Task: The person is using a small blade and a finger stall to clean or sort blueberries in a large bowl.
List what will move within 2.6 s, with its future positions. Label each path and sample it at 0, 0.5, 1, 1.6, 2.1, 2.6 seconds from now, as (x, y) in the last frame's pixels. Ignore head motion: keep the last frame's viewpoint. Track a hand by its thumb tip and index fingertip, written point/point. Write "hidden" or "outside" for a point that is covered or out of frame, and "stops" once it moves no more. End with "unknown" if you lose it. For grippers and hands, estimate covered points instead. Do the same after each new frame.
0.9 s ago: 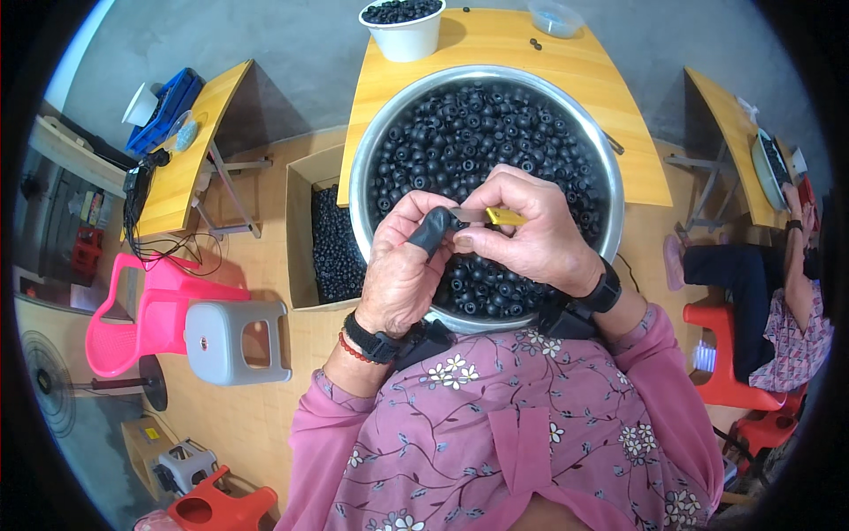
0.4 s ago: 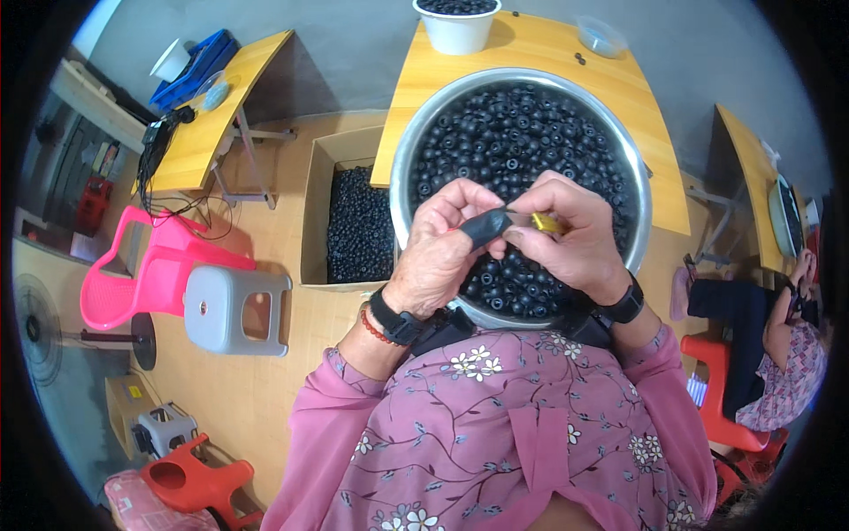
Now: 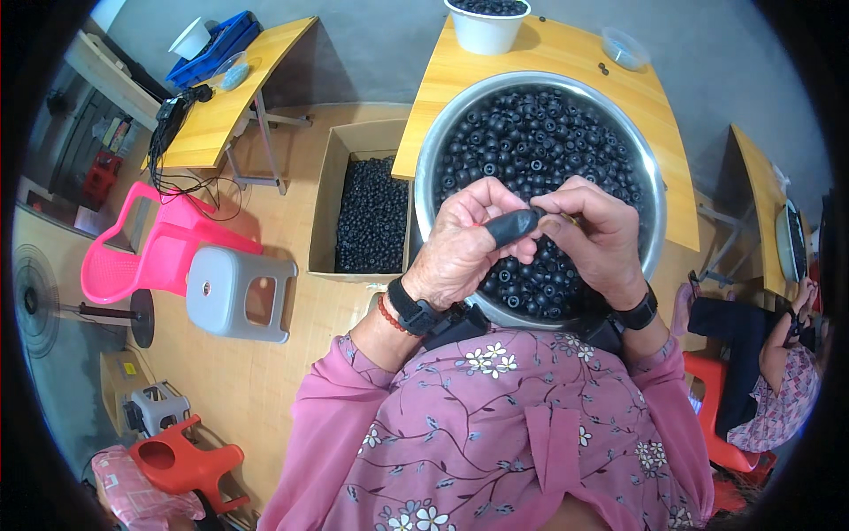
small yellow-handled blade: (560, 216) (559, 214) (534, 211) (528, 220) (534, 196) (559, 214)
small dark round berry-like bead: (537, 214) (532, 227) (518, 214) (514, 205) (517, 219) (518, 212)
left hand: (518, 210)/(520, 204) (514, 219)/(513, 210) (496, 210)/(508, 198) (487, 207)/(500, 199) (493, 214)/(500, 204) (496, 210)/(501, 204)
right hand: (543, 225)/(543, 210) (543, 217)/(535, 217) (543, 213)/(531, 191) (531, 224)/(524, 201) (540, 214)/(529, 194) (537, 221)/(540, 199)

